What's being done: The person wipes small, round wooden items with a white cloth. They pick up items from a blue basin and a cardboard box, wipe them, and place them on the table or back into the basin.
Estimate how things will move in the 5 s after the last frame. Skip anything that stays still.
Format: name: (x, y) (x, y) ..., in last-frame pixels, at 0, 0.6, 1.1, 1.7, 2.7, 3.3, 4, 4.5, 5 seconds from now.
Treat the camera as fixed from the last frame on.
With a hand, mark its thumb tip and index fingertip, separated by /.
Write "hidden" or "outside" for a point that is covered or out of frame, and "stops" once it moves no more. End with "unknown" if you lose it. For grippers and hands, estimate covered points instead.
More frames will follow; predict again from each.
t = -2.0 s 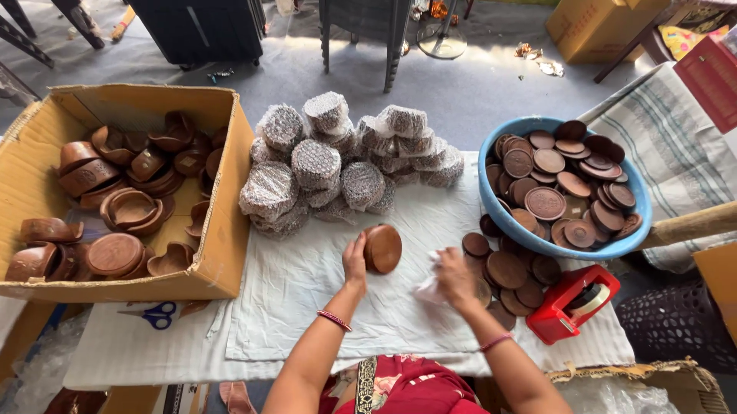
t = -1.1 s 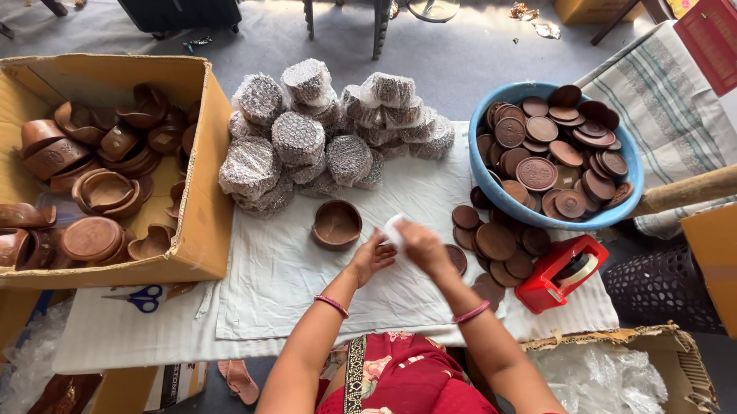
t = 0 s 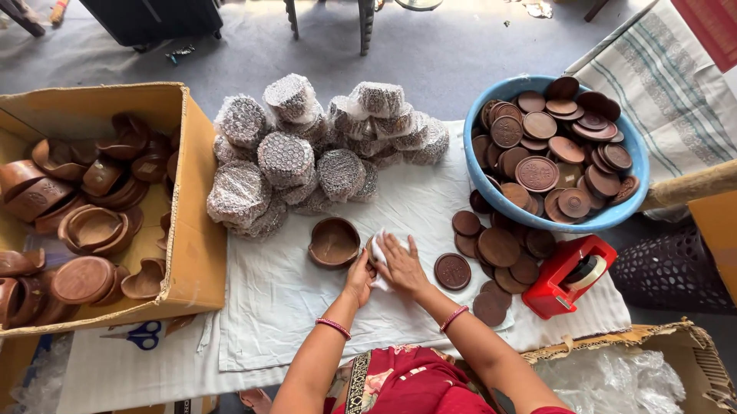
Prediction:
white wiping cloth: (379, 255) (404, 238) (413, 244) (375, 248) (424, 261) stops
brown carved wooden coaster: hidden (389, 238) (396, 238) hidden (332, 246) stops
reddish rimmed wooden coaster: hidden hidden hidden hidden hidden hidden (425, 227) (413, 240) (413, 240)
left hand: (364, 249)/(377, 247) (383, 243)/(390, 238) (386, 242)/(393, 232) (349, 231)/(386, 220) (384, 262)/(378, 229) (415, 263)/(413, 233) (417, 269)/(411, 231) (410, 265)/(419, 238) (409, 265)/(418, 238)
right hand: (377, 265)/(381, 236) (395, 248)/(405, 221) (414, 223)/(412, 217) (371, 257)/(380, 221) (454, 221)/(463, 203) (577, 150)/(576, 139) (450, 214)/(443, 198) (528, 148)/(559, 131) (520, 137)/(525, 136)

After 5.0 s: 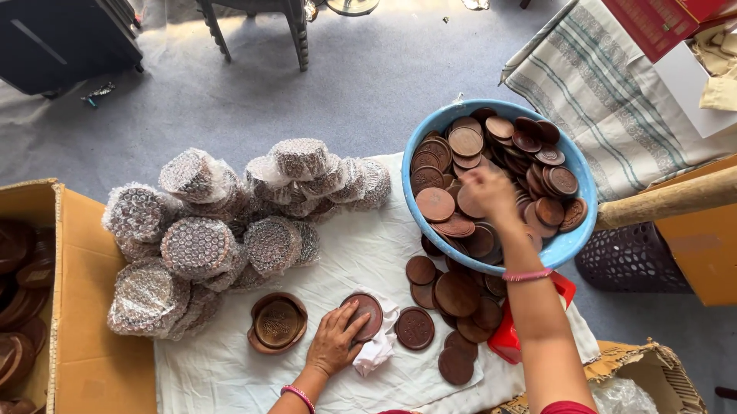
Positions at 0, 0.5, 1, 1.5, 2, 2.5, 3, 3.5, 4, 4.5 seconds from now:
striped-grain wooden coaster: hidden hidden hidden hidden hidden (440, 307) (412, 330) stops
light tan wooden coaster: hidden hidden hidden hidden hidden (458, 289) (424, 295) stops
plain brown wooden coaster: hidden hidden hidden hidden hidden hidden hidden (511, 196) (457, 242) (457, 294)
right hand: (465, 179)/(471, 174) (451, 208)/(470, 190) (510, 185)/(500, 170) (503, 182)/(497, 174) (533, 185)/(524, 177) (458, 262)/(453, 248) (500, 190)/(507, 190) (524, 194)/(536, 182) (486, 238)/(486, 229) (483, 193)/(500, 184)

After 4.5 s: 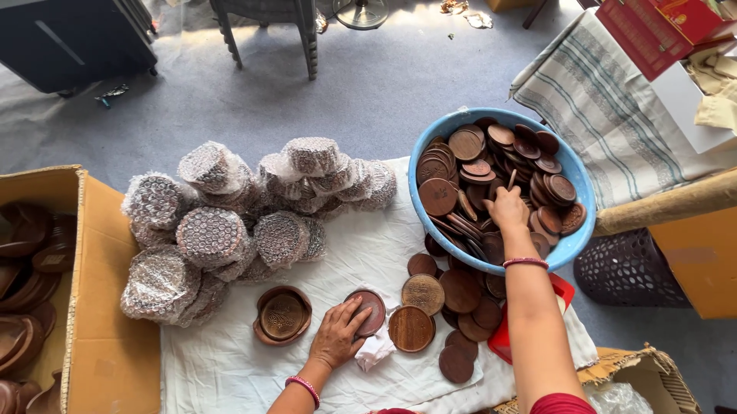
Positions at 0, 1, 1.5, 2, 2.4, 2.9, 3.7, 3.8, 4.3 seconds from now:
white wiping cloth: (374, 348) (374, 348) (374, 348) (374, 348) (374, 348) (374, 348) (365, 349) (377, 345) (324, 300)
dark brown wooden coaster: (510, 184) (395, 301) (400, 288) stops
flower-carved wooden coaster: hidden hidden hidden hidden hidden (439, 301) (371, 293) stops
dark red wooden coaster: hidden hidden hidden hidden hidden (435, 312) (329, 289) stops
smooth reddish-brown wooden coaster: hidden hidden hidden hidden hidden (438, 310) (341, 329) (335, 334) hidden
left hand: (363, 339)/(368, 306) (395, 369)/(402, 328) outside (496, 409)/(526, 386) outside (409, 346)/(403, 316) (327, 330)/(332, 322) (322, 332)/(325, 318) (306, 305)/(328, 290)
right hand: (486, 199)/(503, 191) (469, 260)/(476, 248) (527, 201)/(517, 196) (516, 214)/(517, 205) (527, 204)/(525, 207) (462, 302)/(466, 282) (361, 371)/(368, 347) (375, 368)/(376, 351) (317, 344)/(317, 320)

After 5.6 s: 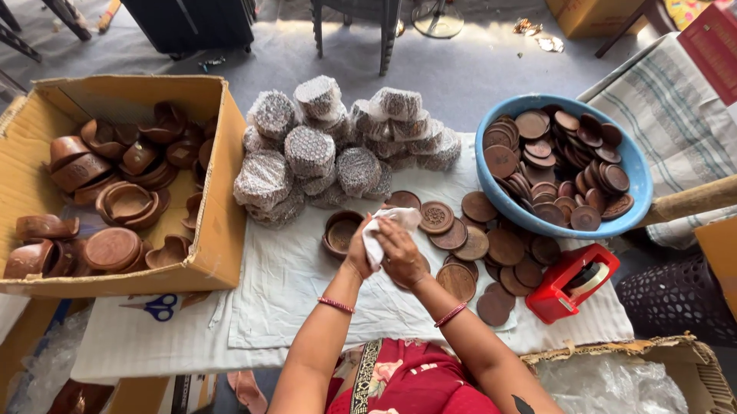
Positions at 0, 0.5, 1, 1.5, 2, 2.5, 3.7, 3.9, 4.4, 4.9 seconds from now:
white wiping cloth: (386, 230) (379, 241) (386, 250) (397, 243) (400, 238) (394, 224) (398, 226) (399, 222) (384, 262) (384, 230)
smooth reddish-brown wooden coaster: hidden (376, 223) (370, 236) (375, 244) (380, 244) (375, 237) (383, 238) (385, 242) (369, 241) (375, 240)
left hand: (366, 214)/(387, 206) (356, 217)/(378, 213) (354, 225)/(375, 221) (361, 229)/(384, 228) (366, 226)/(387, 226) (358, 219)/(380, 219) (376, 221)/(392, 220) (380, 223)/(395, 225) (355, 222)/(368, 217) (347, 217)/(384, 210)
right hand: (382, 250)/(376, 231) (377, 262)/(370, 244) (382, 265)/(373, 251) (392, 259)/(381, 245) (397, 252)/(387, 236) (394, 233)/(387, 217) (387, 233)/(396, 208) (394, 228)/(407, 204) (395, 256)/(380, 246) (368, 245)/(363, 229)

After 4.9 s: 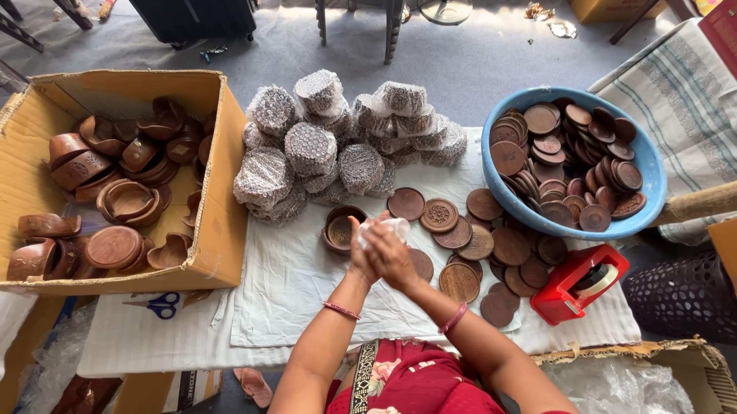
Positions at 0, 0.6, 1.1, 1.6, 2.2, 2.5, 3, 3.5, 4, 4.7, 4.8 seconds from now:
white wiping cloth: (386, 231) (395, 207) (397, 211) (397, 212) (384, 236) (395, 212) (379, 243) (385, 227) (392, 216) (392, 238) (371, 242)
smooth reddish-brown wooden coaster: (377, 242) (385, 242) (382, 245) (384, 242) (379, 224) (383, 246) (377, 233) (372, 244) (378, 238) (379, 226) (366, 225)
left hand: (348, 218)/(386, 212) (358, 217)/(392, 213) (355, 221)/(389, 220) (361, 219)/(394, 213) (361, 220)/(384, 216) (368, 224)/(385, 219) (361, 218)/(383, 214) (352, 221)/(384, 214) (352, 212)/(386, 206) (364, 221)/(379, 207) (359, 223)/(364, 204)
right hand: (369, 249)/(364, 231) (392, 218)/(393, 204) (393, 223)/(397, 206) (394, 230)/(397, 209) (370, 254)/(367, 233) (390, 222)/(392, 208) (373, 260)/(378, 241) (374, 247)/(376, 220) (389, 232)/(393, 209) (367, 259)/(366, 232) (372, 262)/(366, 243)

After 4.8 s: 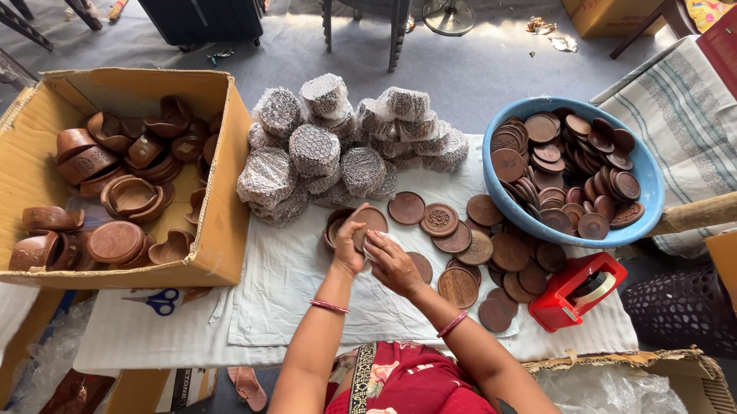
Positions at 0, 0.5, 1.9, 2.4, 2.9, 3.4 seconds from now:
white wiping cloth: (373, 243) (399, 271) (394, 254) (391, 251) (391, 245) (392, 242)
dark red wooden coaster: (405, 208) (405, 208) (397, 236) (400, 240) (400, 238) (394, 243)
smooth reddish-brown wooden coaster: (368, 225) (356, 234) (346, 234) stops
left hand: (362, 224)/(367, 205) (368, 233)/(344, 209) (383, 229)/(396, 229) stops
right hand: (374, 262)/(368, 243) (396, 272)/(393, 257) (401, 268)/(395, 243) (396, 268)/(390, 244) (393, 260)/(390, 238) (395, 255)/(393, 235)

